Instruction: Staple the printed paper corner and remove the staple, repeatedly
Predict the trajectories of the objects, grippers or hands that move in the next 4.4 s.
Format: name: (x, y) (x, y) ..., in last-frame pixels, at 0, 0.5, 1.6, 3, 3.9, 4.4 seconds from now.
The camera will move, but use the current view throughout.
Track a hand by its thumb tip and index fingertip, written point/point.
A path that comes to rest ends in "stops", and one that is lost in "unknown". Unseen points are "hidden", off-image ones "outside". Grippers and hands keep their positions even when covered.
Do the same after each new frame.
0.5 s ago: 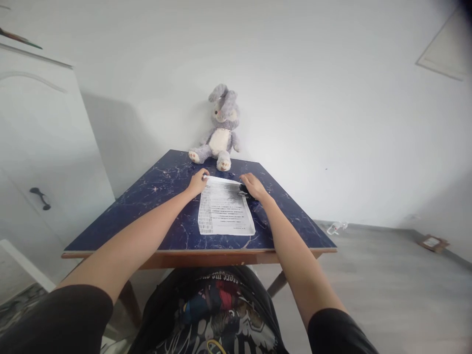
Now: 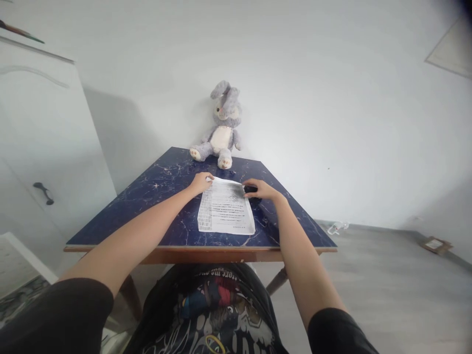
black stapler: (251, 192) (234, 186) (222, 185) (231, 191) stops
left hand: (210, 182)/(214, 181) (213, 182)/(216, 182) (216, 178)/(216, 178) (199, 179)/(203, 174) (218, 188)/(217, 185) (218, 190)/(218, 187)
right hand: (243, 194)/(242, 185) (233, 188)/(235, 186) (230, 187)/(220, 183) (259, 189)/(254, 185) (247, 185)/(244, 180) (245, 186)/(242, 182)

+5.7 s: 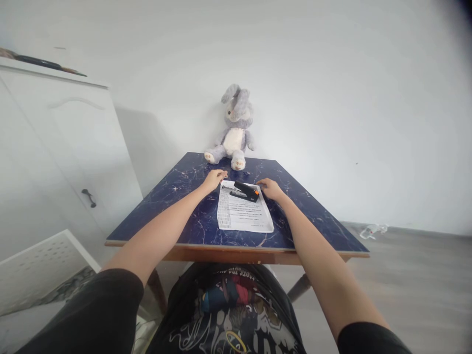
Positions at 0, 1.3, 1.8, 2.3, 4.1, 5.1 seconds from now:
printed paper sheets: (244, 207) (244, 207) (244, 207) (245, 209) (227, 211) (227, 211)
left hand: (228, 173)/(227, 179) (232, 188)/(233, 187) (231, 190)/(232, 189) (225, 191)/(228, 187) (196, 158)/(199, 161) (228, 186)/(230, 186)
right hand: (265, 188)/(256, 185) (264, 188)/(256, 187) (264, 188)/(256, 186) (252, 182)/(248, 181) unknown

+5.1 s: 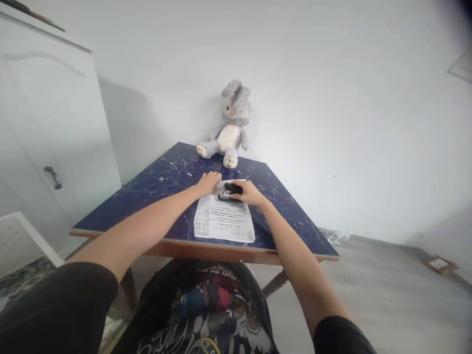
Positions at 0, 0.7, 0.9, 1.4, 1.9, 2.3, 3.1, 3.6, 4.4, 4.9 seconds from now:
black stapler: (232, 192) (254, 192) (256, 193) (253, 193) (249, 193) (250, 197) (260, 189) (258, 173) (233, 191) (233, 190)
left hand: (218, 182)/(220, 182) (229, 186)/(234, 184) (237, 200)/(243, 195) (234, 203)/(246, 202) (234, 204)/(245, 204) (234, 205)/(244, 204) (237, 205)/(246, 202) (222, 186)/(226, 187) (222, 171)/(225, 179) (226, 173)/(227, 179)
right hand: (232, 194)/(230, 185) (252, 196)/(249, 190) (253, 196)/(250, 191) (248, 191)/(247, 192) (247, 183)/(245, 191) (245, 185)/(246, 191) (258, 192)/(261, 189) (254, 175)/(258, 177) (245, 196)/(234, 188) (234, 197)/(230, 188)

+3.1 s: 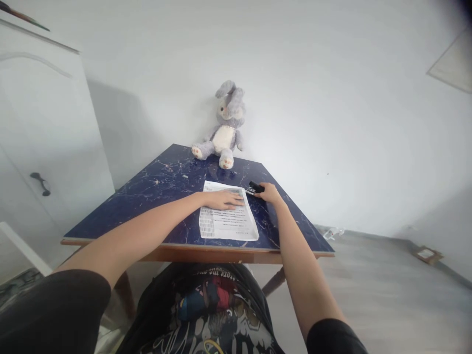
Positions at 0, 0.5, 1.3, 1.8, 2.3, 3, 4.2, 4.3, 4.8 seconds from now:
black stapler: (256, 190) (254, 175) (230, 194) (229, 192) (226, 188) (236, 190) (235, 196) stops
left hand: (235, 207)/(243, 204) (218, 189)/(222, 189) (218, 174)/(221, 182) (223, 175)/(223, 182) (224, 179)/(220, 179) (214, 175)/(217, 176) (228, 180)/(228, 178) (231, 181)/(230, 175) (239, 186)/(234, 179)
right hand: (254, 193)/(257, 190) (250, 177)/(254, 178) (241, 198)/(231, 190) (231, 199)/(227, 191) (237, 192)/(224, 186) (234, 191)/(236, 190) (233, 197)/(234, 194) (233, 192)/(232, 184) (235, 188)/(232, 184)

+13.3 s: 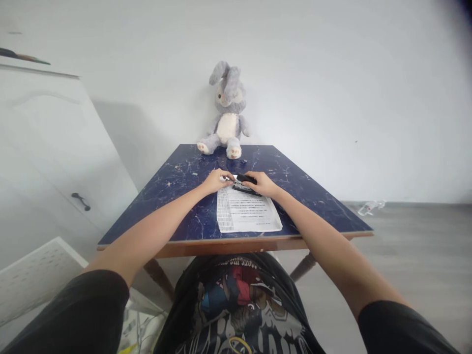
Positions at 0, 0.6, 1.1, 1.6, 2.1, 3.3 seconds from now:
black stapler: (247, 184) (247, 184) (247, 184) (247, 185) (246, 187) (255, 175)
left hand: (233, 183)/(235, 181) (232, 183)/(234, 181) (233, 184)/(234, 181) (232, 185)/(235, 183) (239, 192)/(238, 183) (245, 179)/(249, 173)
right hand: (243, 183)/(243, 180) (244, 183)/(243, 181) (244, 183)/(244, 180) (245, 183)/(244, 181) (244, 186)/(242, 184) (262, 176)/(258, 170)

